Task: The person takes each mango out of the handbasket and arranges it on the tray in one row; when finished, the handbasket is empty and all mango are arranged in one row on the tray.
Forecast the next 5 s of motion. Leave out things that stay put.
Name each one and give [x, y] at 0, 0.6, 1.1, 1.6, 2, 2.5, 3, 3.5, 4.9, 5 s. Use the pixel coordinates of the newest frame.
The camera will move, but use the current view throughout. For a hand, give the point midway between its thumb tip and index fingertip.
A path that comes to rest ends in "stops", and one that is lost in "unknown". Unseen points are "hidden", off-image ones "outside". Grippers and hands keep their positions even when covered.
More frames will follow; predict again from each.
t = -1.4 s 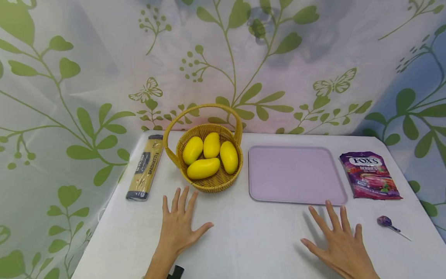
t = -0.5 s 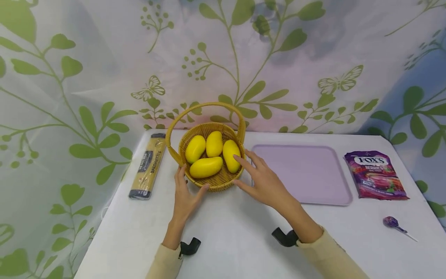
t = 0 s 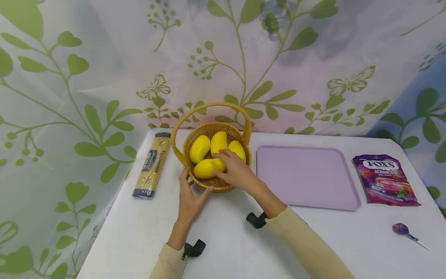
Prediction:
yellow mango: [209, 168] [207, 168] [212, 171] [213, 172] [212, 170] [219, 162] [245, 153] [271, 158] [270, 165] [270, 165]
right hand: [215, 165] [207, 169] [208, 173] [207, 175] [209, 173] [217, 167] [244, 161] [269, 164] [272, 168] [272, 168]

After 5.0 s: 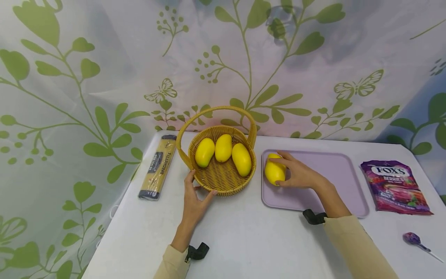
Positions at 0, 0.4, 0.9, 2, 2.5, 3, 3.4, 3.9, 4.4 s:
yellow mango: [241, 160] [241, 160] [241, 159] [236, 162] [235, 162] [236, 163] [252, 161] [286, 162] [295, 167]
right hand: [277, 172] [264, 166] [232, 166] [231, 167] [232, 168] [233, 169] [251, 170] [286, 172] [296, 177]

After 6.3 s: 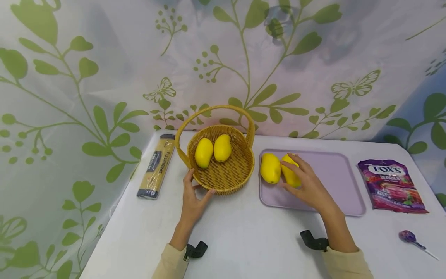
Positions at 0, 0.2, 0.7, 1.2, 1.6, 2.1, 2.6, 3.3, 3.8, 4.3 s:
yellow mango: [222, 148] [222, 148] [222, 148] [221, 148] [221, 147] [220, 150] [219, 151] [228, 149] [257, 149] [307, 156]
right hand: [285, 176] [272, 177] [236, 162] [224, 154] [219, 155] [219, 157] [219, 158] [227, 156] [258, 162] [308, 166]

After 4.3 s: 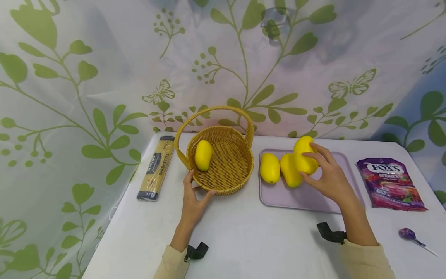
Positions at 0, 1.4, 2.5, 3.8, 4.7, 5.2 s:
yellow mango: [305, 156] [313, 170] stops
right hand: [306, 166] [312, 177] [301, 175] [221, 156] [203, 161] [205, 167]

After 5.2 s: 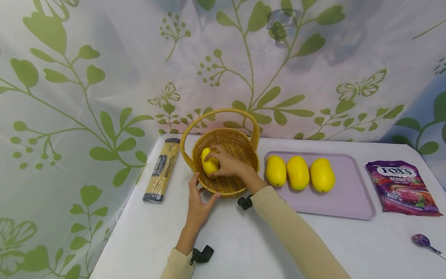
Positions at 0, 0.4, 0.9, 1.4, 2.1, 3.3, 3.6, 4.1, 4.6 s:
yellow mango: [210, 162] [211, 163] [224, 160] [233, 156] [292, 154] [349, 175] stops
right hand: [210, 169] [212, 169] [225, 167] [235, 165] [295, 165] [348, 182] [345, 181] [346, 181] [338, 186]

